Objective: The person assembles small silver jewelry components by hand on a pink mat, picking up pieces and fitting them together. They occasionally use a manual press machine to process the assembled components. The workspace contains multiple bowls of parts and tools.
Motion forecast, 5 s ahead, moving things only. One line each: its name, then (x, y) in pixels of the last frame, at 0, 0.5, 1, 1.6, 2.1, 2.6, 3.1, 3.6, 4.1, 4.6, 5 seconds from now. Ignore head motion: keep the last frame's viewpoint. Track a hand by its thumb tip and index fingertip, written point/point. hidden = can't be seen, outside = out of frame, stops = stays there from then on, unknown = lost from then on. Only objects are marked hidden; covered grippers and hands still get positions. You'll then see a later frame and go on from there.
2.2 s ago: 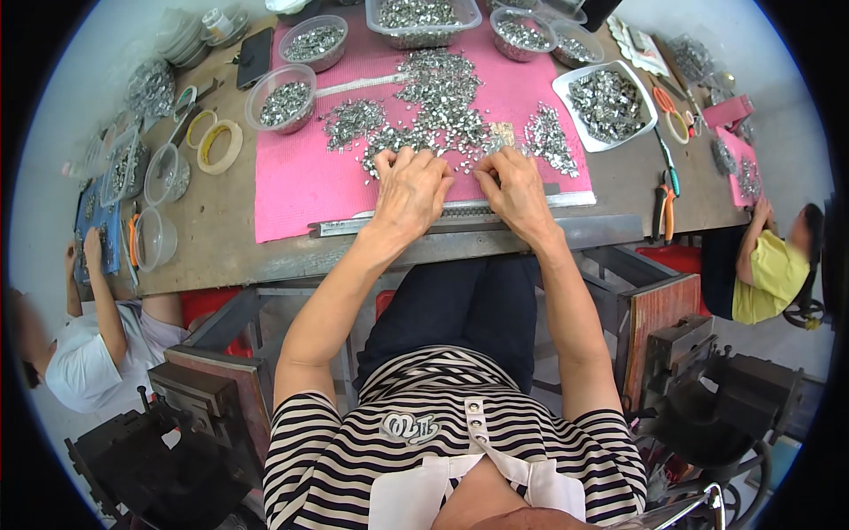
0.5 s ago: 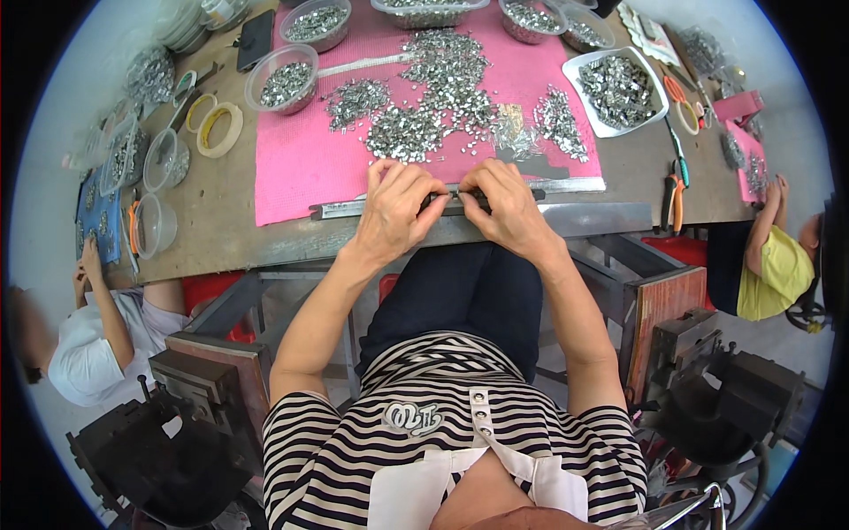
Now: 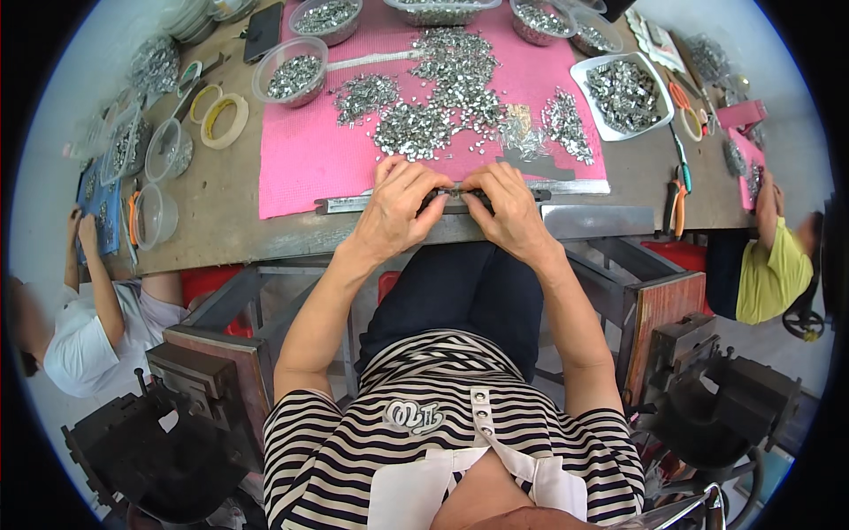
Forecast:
left hand: (443, 198)/(444, 187) (465, 191)/(454, 175) (470, 151)/(467, 144) (463, 188)/(460, 182) (469, 152)/(469, 145) (469, 165)/(466, 159) (472, 190)/(470, 183) (451, 143)/(451, 137) (462, 160)/(461, 156) (486, 194)/(485, 189) (474, 149)/(480, 124)
right hand: (470, 197)/(469, 187) (498, 163)/(496, 154) (484, 156)/(488, 151) (486, 189)/(490, 184) (493, 154)/(490, 147) (481, 144)/(485, 139) (485, 155)/(492, 148) (491, 183)/(495, 182) (490, 153)/(492, 149) (491, 144)/(494, 140) (489, 137)/(493, 133)

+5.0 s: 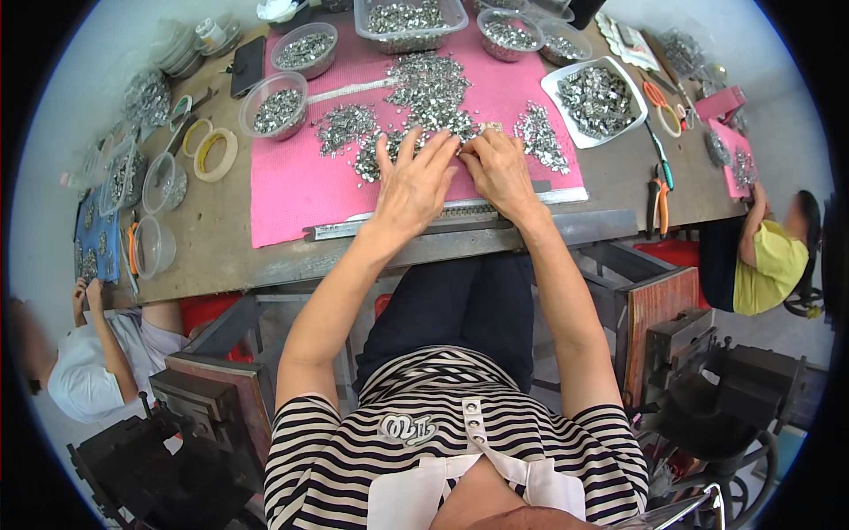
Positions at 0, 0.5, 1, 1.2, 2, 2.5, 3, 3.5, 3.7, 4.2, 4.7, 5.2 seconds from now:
dark metal jig bar with slots: (462, 213) (462, 213) (462, 213) (462, 213) (462, 213) (462, 213) (464, 218) (469, 219) (498, 216) (483, 230) (451, 225) (451, 225)
shiny grooved metal strip: (345, 231) (345, 231) (345, 231) (345, 231) (345, 231) (345, 231) (357, 226) (412, 250) (492, 213) (484, 223) (451, 218) (451, 218)
left hand: (450, 170)/(454, 146) (436, 193)/(439, 179) (441, 175)/(440, 169) (440, 178)/(437, 172) (443, 180)/(442, 175) (477, 210)/(476, 205) (359, 231)/(351, 211) (420, 256)/(419, 225) (476, 229)/(480, 201) (466, 235)/(471, 221) (427, 197)/(426, 188) (424, 179)/(424, 174)
right hand: (465, 157)/(468, 152) (480, 208)/(481, 205) (461, 169)/(460, 163) (463, 173)/(465, 169) (457, 152)/(461, 148) (497, 206)/(499, 203) (490, 208)/(495, 202) (508, 197)/(515, 191) (520, 207)/(526, 193) (516, 241)/(514, 236) (478, 87)/(480, 84) (471, 166)/(475, 166)

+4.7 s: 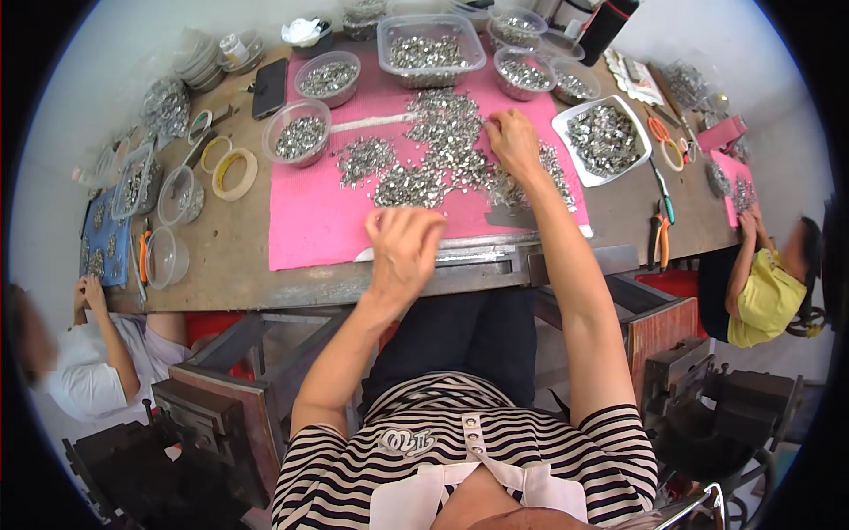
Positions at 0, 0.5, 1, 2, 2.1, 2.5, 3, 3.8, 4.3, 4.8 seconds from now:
left hand: (440, 231)/(440, 223) (437, 214)/(438, 208) (435, 225)/(436, 220) (431, 269)/(435, 250) (432, 268)/(435, 244) (431, 265)/(433, 236) (438, 261)/(436, 249) (440, 210)/(439, 204) (444, 214)/(440, 208) (439, 218)/(433, 213)
right hand: (490, 124)/(492, 120) (482, 202)/(486, 202) (477, 222)/(482, 220) (503, 250)/(507, 245) (502, 250)/(507, 246) (497, 251)/(501, 246) (502, 246)/(503, 243) (462, 193)/(460, 190) (465, 193)/(461, 189) (458, 188)/(456, 184)

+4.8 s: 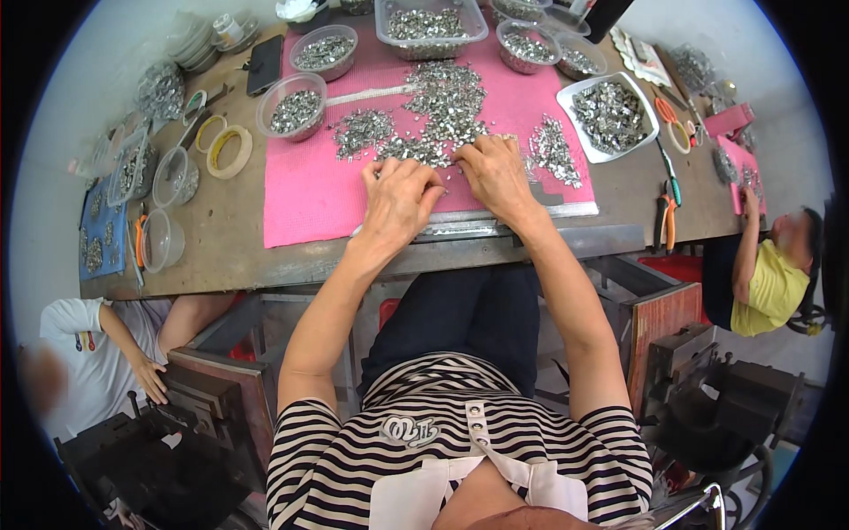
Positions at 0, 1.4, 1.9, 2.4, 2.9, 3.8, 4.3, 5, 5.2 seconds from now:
left hand: (442, 192)/(436, 186) (453, 200)/(453, 195) (441, 208)/(441, 204) (434, 230)/(436, 224) (441, 235)/(441, 226) (434, 200)/(428, 195) (405, 205)/(400, 203) (441, 226)/(440, 220) (442, 229)/(443, 223)
right hand: (461, 161)/(460, 157) (499, 212)/(501, 209) (497, 229)/(497, 222) (504, 224)/(503, 215) (447, 190)/(449, 182) (461, 229)/(464, 223) (443, 204)/(443, 199) (465, 199)/(469, 194) (462, 197)/(467, 192)

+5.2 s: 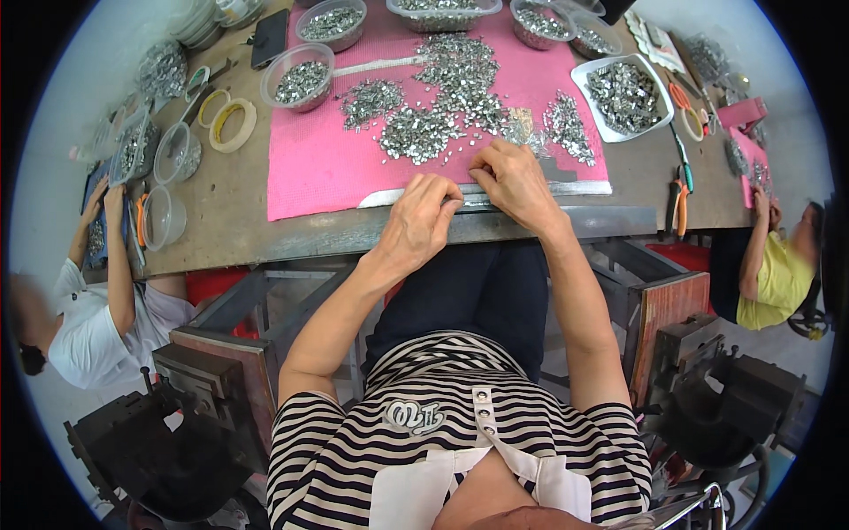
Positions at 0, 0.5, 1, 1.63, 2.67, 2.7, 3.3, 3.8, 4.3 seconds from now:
left hand: (453, 202)/(453, 195) (456, 212)/(456, 198) (436, 164)/(434, 152) (411, 178)/(409, 173) (472, 204)/(472, 197) (472, 204)/(472, 197) (473, 215)/(476, 200) (373, 106)/(370, 89) (368, 94)/(368, 88)
right hand: (474, 170)/(478, 165) (480, 200)/(484, 199) (481, 200)/(480, 194) (437, 157)/(436, 152) (491, 203)/(495, 197) stops

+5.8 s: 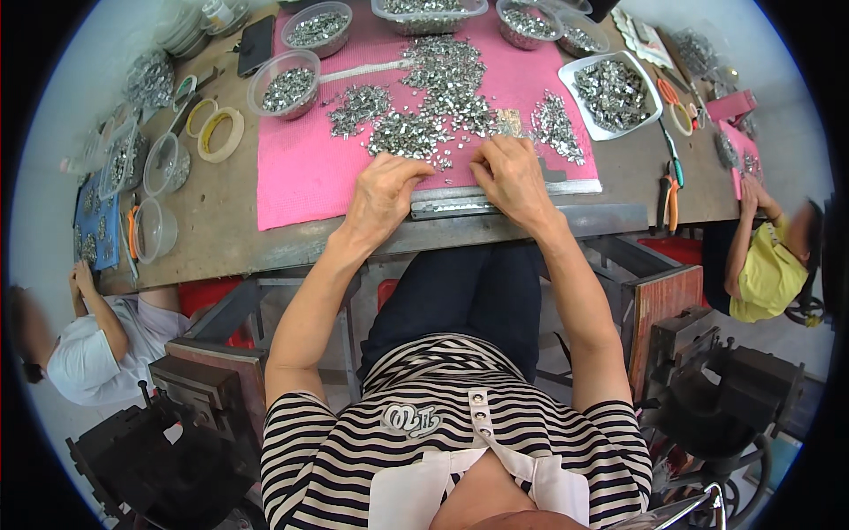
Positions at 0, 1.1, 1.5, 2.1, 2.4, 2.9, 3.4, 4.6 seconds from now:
dark metal jig bar with slots: (464, 211) (464, 211) (464, 211) (464, 211) (464, 211) (464, 211) (495, 210) (477, 208)
shiny grooved metal strip: (464, 204) (464, 204) (464, 204) (464, 204) (464, 204) (464, 204) (496, 204) (479, 202)
left hand: (416, 175)/(429, 165) (365, 159)/(399, 147) (153, 153)/(142, 152) (411, 179)/(410, 175) (436, 195)/(434, 189) (469, 204)/(468, 198) (473, 207)/(474, 199) (429, 172)/(420, 166)
right hand: (471, 167)/(477, 163) (430, 181)/(420, 170) (480, 170)/(477, 163) (449, 174)/(457, 169) (481, 195)/(483, 191) (489, 200)/(491, 196) (520, 186)/(522, 181) (519, 189)/(522, 186)

